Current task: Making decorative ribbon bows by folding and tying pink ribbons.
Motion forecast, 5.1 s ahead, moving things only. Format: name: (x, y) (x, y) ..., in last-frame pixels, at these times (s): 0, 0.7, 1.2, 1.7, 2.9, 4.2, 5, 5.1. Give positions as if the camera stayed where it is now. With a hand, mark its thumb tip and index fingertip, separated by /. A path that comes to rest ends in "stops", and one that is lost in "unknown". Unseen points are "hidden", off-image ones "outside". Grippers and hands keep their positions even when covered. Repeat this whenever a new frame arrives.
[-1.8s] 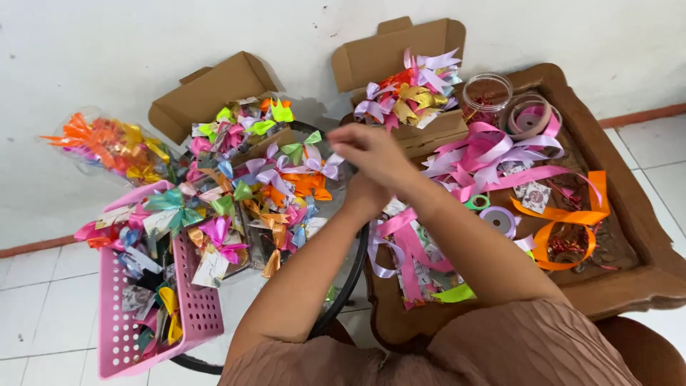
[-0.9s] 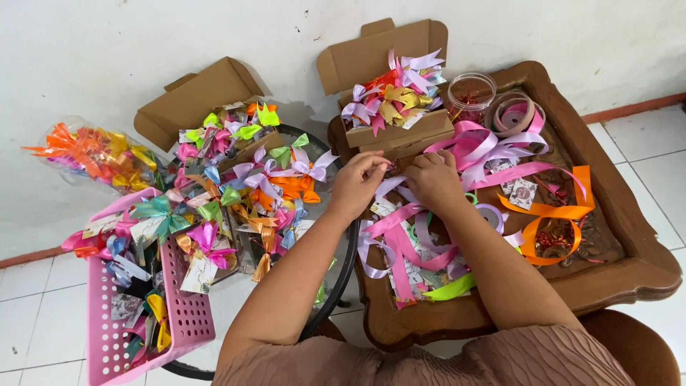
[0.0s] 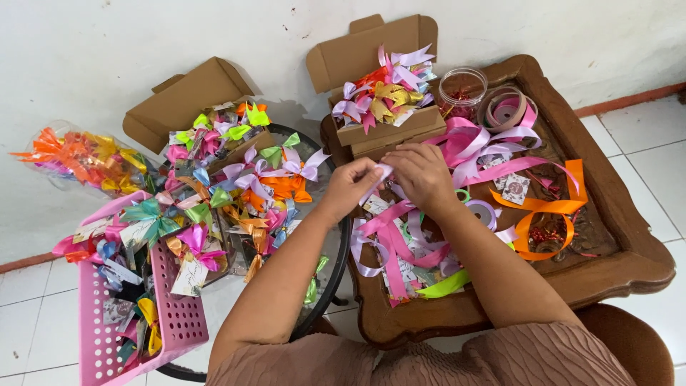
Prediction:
lavender satin ribbon piece: (379, 177) (373, 165) stops
left hand: (381, 172)/(382, 179) (352, 156)/(356, 164) (339, 155)/(342, 159) (336, 153)/(340, 156) (380, 171)/(376, 166) (374, 164)/(370, 165) stops
right hand: (392, 164)/(385, 161) (400, 158)/(378, 172) (402, 145)/(379, 178) (388, 184)/(383, 190) (380, 174)/(382, 165) (378, 173)/(381, 173) (380, 176)/(382, 168) (381, 179)/(382, 168)

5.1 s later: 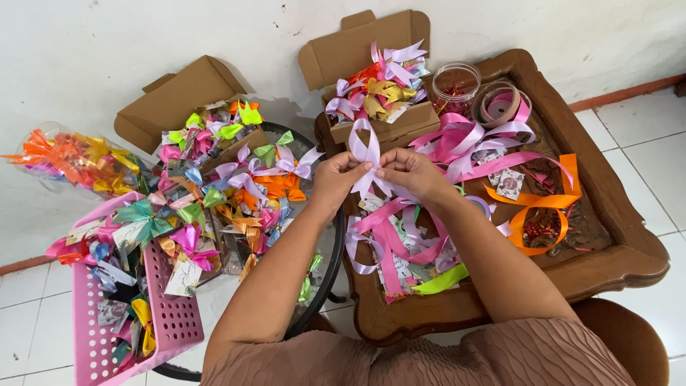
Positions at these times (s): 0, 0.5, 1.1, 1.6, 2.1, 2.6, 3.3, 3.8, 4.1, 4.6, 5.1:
lavender satin ribbon piece: (370, 164) (372, 167) (374, 167) (383, 178) (376, 179) (373, 179) (378, 177) (376, 176) (375, 175) (372, 170) (365, 161)
left hand: (370, 165)/(367, 166) (371, 168)/(370, 166) (373, 170)/(372, 171) (377, 184)/(376, 182) (372, 176)/(373, 171) (372, 176)/(374, 170) (378, 179)/(376, 169) (378, 175)/(375, 159) (374, 174)/(372, 166) (367, 167)/(365, 162) (358, 158)/(356, 153)
right hand: (377, 175)/(378, 165) (382, 173)/(382, 164) (380, 172)/(384, 170) (401, 139)/(393, 152) (381, 173)/(381, 169) (379, 172)/(378, 166) (382, 172)/(380, 159) (382, 175)/(379, 166) (384, 171)/(380, 162) (415, 179)/(410, 173) (429, 172)/(421, 173)

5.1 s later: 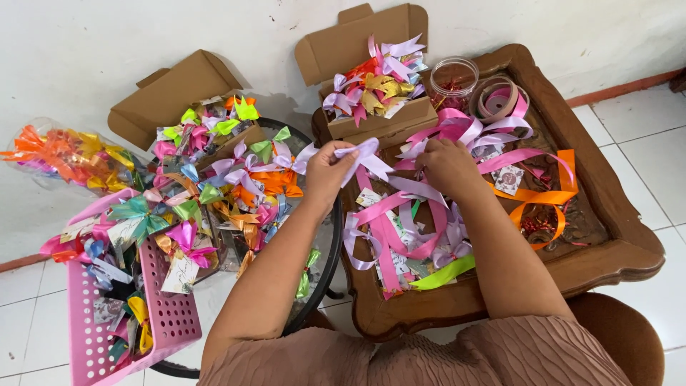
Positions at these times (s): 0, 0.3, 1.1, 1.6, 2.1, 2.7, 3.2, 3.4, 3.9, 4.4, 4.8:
lavender satin ribbon piece: (362, 157) (358, 152) (357, 155) (380, 179) (382, 180) (380, 184) (380, 178) (378, 177) (376, 178) (363, 164) (363, 166)
small metallic twist tie: hidden hidden hidden (381, 160) (377, 164) (378, 163) (380, 162) (377, 161) (380, 152) (367, 154) (367, 157)
left hand: (355, 153)/(354, 149) (351, 150)/(349, 147) (352, 151)/(350, 148) (372, 181)/(377, 171) (375, 184)/(376, 177) (374, 183)/(376, 179) (372, 178)/(374, 172) (372, 176)/(373, 169) (372, 175)/(372, 167) (358, 162)/(359, 156) (362, 167)/(364, 159)
right hand: (427, 168)/(419, 169) (398, 170)/(397, 163) (386, 173)/(386, 164) (389, 159)/(385, 156) (381, 169)/(379, 164) (385, 149)/(385, 144) (385, 148)/(383, 145) (383, 149)/(380, 137) (377, 155)/(376, 152) (374, 163)/(375, 151) (374, 163)/(373, 159)

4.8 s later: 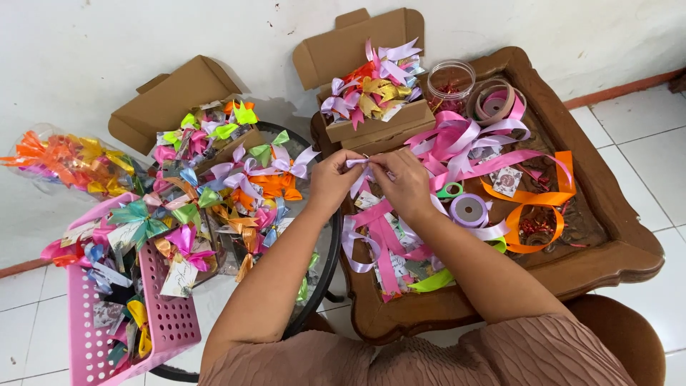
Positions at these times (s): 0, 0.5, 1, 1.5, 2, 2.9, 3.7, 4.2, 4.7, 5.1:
lavender satin ribbon piece: (361, 168) (361, 165) (359, 163) (357, 161) (355, 157) (367, 174) (368, 188) (367, 173) stops
small metallic twist tie: (366, 159) (364, 163) (359, 164) (357, 162) (353, 159) (363, 170) (370, 183) (367, 169) stops
left hand: (361, 169)/(363, 161) (357, 166)/(362, 155) (353, 164)/(357, 154) (353, 164)/(357, 153) (351, 157)/(353, 147) (363, 172)/(362, 161) (367, 190)/(369, 182) (365, 175)/(368, 167) (364, 171)/(368, 165) (362, 168)/(365, 164)
right hand: (373, 165)/(371, 161) (371, 167)/(369, 164) (366, 176)/(364, 177) (358, 176)/(355, 176) (356, 171)/(355, 168) (373, 177)/(375, 169) (375, 177)/(375, 175) (374, 179)/(370, 164) (373, 173)/(370, 160) (370, 172)/(368, 159)

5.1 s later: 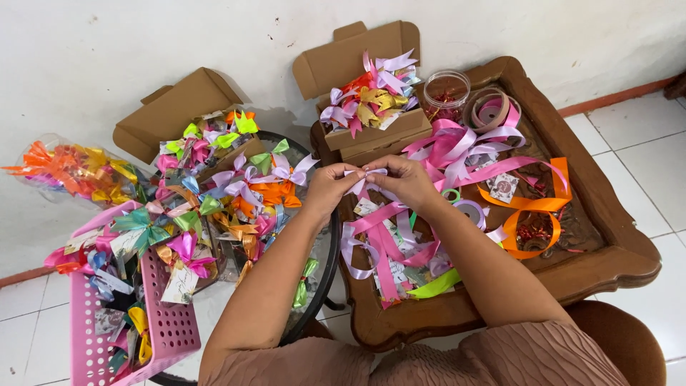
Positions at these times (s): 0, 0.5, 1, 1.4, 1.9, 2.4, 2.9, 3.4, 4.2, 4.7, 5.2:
left hand: (360, 176)/(362, 172) (355, 171)/(359, 170) (360, 172)/(360, 169) (366, 180)/(366, 174) (357, 172)/(357, 171) (353, 168)/(354, 162) (350, 166)/(350, 163) (355, 173)/(351, 167) (355, 167)/(353, 173) (360, 171)/(359, 173) (362, 171)/(362, 174)
right hand: (368, 180)/(365, 167) (370, 181)/(363, 178) (366, 181)/(367, 154) (368, 173)/(369, 158) (376, 164)/(378, 152) (369, 186)/(369, 190) (377, 169)/(374, 174) (364, 175)/(366, 159) (373, 163)/(373, 165) (376, 162)/(380, 162) (366, 170)/(368, 169)

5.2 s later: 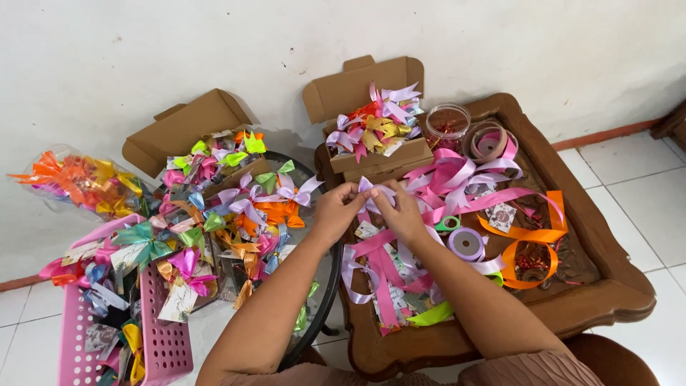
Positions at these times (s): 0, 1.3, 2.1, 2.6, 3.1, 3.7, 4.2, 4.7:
lavender satin ribbon piece: (371, 193) (373, 199) (374, 204) (372, 200) (372, 196) (365, 189) (376, 171) (282, 189)
left hand: (367, 195)/(367, 198) (374, 195)/(377, 198) (372, 196)/(378, 210) (369, 189)/(373, 207) (367, 190)/(370, 198) (357, 185)/(362, 185) (352, 183)/(361, 184) (361, 192)/(367, 193)
right hand: (371, 193)/(372, 192) (383, 189)/(373, 209) (383, 186)/(373, 215) (380, 181)/(372, 211) (379, 182)/(375, 182) (361, 198)/(365, 188) (377, 188)/(379, 179) (291, 208)/(287, 193)

